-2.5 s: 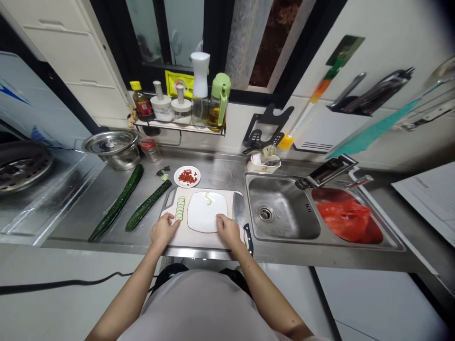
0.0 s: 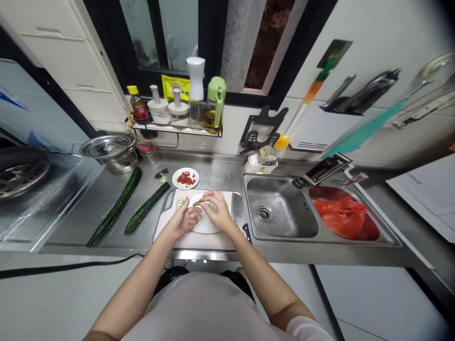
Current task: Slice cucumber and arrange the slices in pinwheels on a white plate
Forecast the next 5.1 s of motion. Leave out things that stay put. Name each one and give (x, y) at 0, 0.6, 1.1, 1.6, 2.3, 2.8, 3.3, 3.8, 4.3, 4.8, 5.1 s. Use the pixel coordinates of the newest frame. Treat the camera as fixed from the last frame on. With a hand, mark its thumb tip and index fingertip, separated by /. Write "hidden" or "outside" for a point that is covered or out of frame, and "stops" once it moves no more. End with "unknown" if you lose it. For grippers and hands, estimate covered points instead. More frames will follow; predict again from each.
thin cucumber slice: (197, 204) (196, 202) (197, 202) (199, 202) (202, 204) (205, 208) (208, 200) stops
left hand: (190, 196)/(200, 211) (199, 206)/(195, 204) (200, 207)/(195, 202) (201, 206)/(199, 196) (205, 208)/(199, 201) (204, 208)/(200, 206) (204, 201)/(204, 199) stops
right hand: (202, 203)/(200, 202) (202, 207)/(203, 207) (200, 207)/(203, 208) (201, 204)/(205, 206) (204, 204)/(208, 206) (212, 206)/(210, 205) (213, 198)/(212, 197) stops

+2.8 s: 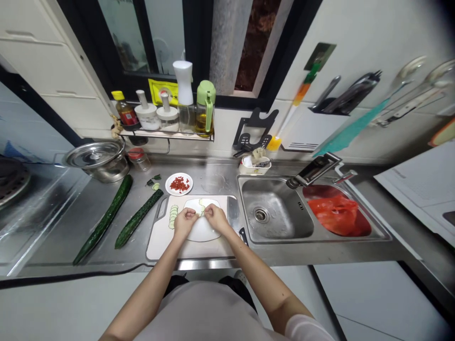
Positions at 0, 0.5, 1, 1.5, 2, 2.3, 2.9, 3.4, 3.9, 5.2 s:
thin cucumber slice: (200, 214) (202, 205) stops
left hand: (198, 214)/(195, 212) (198, 207)/(198, 205) (196, 206)/(198, 204) (197, 205)/(197, 203) (199, 204)/(198, 205) (199, 205)/(198, 205) (198, 205)/(198, 205) (193, 208)/(193, 208) (173, 228)/(170, 224) (177, 219)/(175, 218)
right hand: (206, 212)/(205, 211) (207, 203)/(206, 202) (206, 201)/(206, 201) (207, 202)/(206, 200) (208, 203)/(208, 201) (208, 203)/(208, 201) (206, 206)/(205, 204) (209, 213)/(208, 209) (216, 225)/(213, 224) (216, 224)/(213, 225)

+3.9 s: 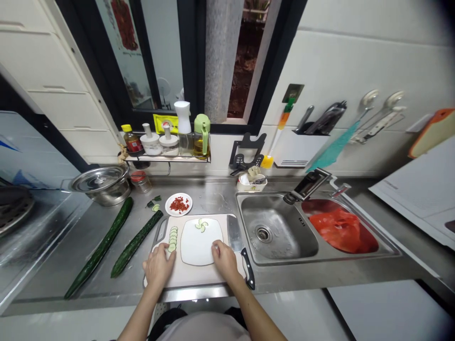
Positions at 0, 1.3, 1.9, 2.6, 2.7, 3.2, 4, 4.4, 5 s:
thin cucumber slice: (171, 248) (175, 245) (196, 229) (197, 230) (199, 229) (201, 236) (208, 240) (212, 237) (213, 236)
left hand: (172, 251)/(168, 248) (175, 241)/(173, 240) (194, 225)/(192, 223) (195, 224)/(197, 225) (198, 226)/(198, 225) (204, 236)/(201, 229) (207, 242)/(208, 235) (210, 239)/(213, 233) (211, 236)/(213, 232)
right hand: (215, 246)/(212, 245) (215, 245)/(212, 246) (199, 228)/(199, 227) (200, 228)/(199, 229) (201, 229)/(199, 231) (205, 239)/(204, 241) (212, 243)/(212, 247) (215, 240)/(215, 244) (216, 239)/(217, 240)

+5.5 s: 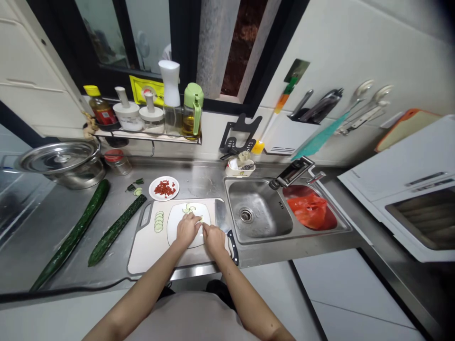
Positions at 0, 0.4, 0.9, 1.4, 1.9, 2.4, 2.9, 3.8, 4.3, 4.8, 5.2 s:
thin cucumber slice: (158, 228) (158, 228) (158, 228) (158, 228) (158, 228) (158, 228) (158, 228) (158, 228) (158, 228) (158, 226) (168, 223)
left hand: (200, 222)/(201, 219) (201, 220)/(202, 218) (201, 219)/(202, 218) (202, 219)/(202, 217) (202, 219)/(202, 217) (202, 219)/(202, 217) (201, 219)/(202, 217) (153, 232)/(152, 229) (158, 229)/(154, 230) (158, 224)/(155, 226) (166, 222)/(162, 222)
right hand: (205, 228)/(203, 226) (206, 227)/(204, 225) (206, 227)/(205, 225) (206, 227)/(205, 224) (205, 227)/(205, 224) (205, 227)/(205, 224) (205, 228)/(205, 224) (212, 230)/(210, 227) (214, 232)/(211, 230) (210, 232)/(208, 230) (190, 222)/(189, 219)

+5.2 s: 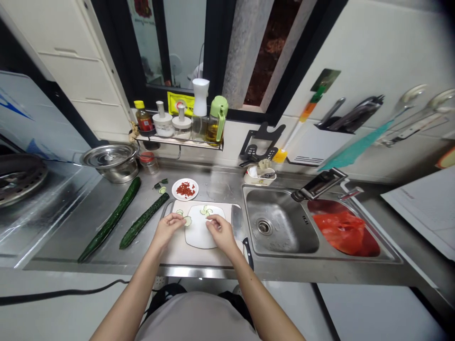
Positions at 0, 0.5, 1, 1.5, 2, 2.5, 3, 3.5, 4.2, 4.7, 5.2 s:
thin cucumber slice: (188, 221) (195, 222) (196, 219) (195, 219) (196, 223) (197, 224) (198, 223) (204, 218) (215, 221) (219, 222) (220, 223)
left hand: (187, 219)/(182, 219) (194, 221)/(190, 218) (194, 213)/(194, 210) (196, 218)/(191, 207) (196, 217)/(188, 205) (197, 218)/(191, 206) (196, 219)/(194, 211) (204, 221)/(201, 213) (213, 223)/(211, 220) (214, 225)/(216, 222) (214, 224)/(217, 224)
right hand: (208, 222)/(206, 219) (198, 217)/(197, 220) (199, 216)/(199, 219) (198, 218)/(199, 221) (199, 218)/(199, 222) (199, 220)/(200, 224) (199, 218)/(201, 223) (209, 221)/(207, 220) (222, 219)/(215, 220) (223, 220)/(220, 222) (225, 221)/(221, 221)

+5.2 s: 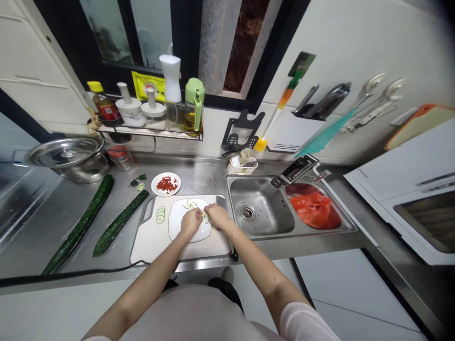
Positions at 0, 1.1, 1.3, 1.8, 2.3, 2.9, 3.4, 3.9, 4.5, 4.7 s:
thin cucumber slice: (160, 220) (160, 220) (160, 220) (160, 220) (160, 220) (160, 220) (160, 220) (170, 218) (183, 220) (183, 222)
left hand: (199, 217)/(202, 216) (202, 215)/(203, 215) (203, 215)/(203, 215) (203, 215)/(203, 216) (193, 218)/(193, 217) (160, 221)/(154, 218) (158, 222)/(157, 220) (169, 216)/(168, 214) (180, 217)/(179, 217) (181, 217)/(183, 216)
right hand: (210, 212)/(206, 213) (212, 213)/(211, 213) (212, 213)/(211, 213) (212, 213)/(210, 213) (215, 217)/(211, 216) (212, 219)/(207, 218) (210, 215)/(207, 214) (203, 212)/(200, 211) (187, 217)/(185, 220) (187, 219)/(184, 221)

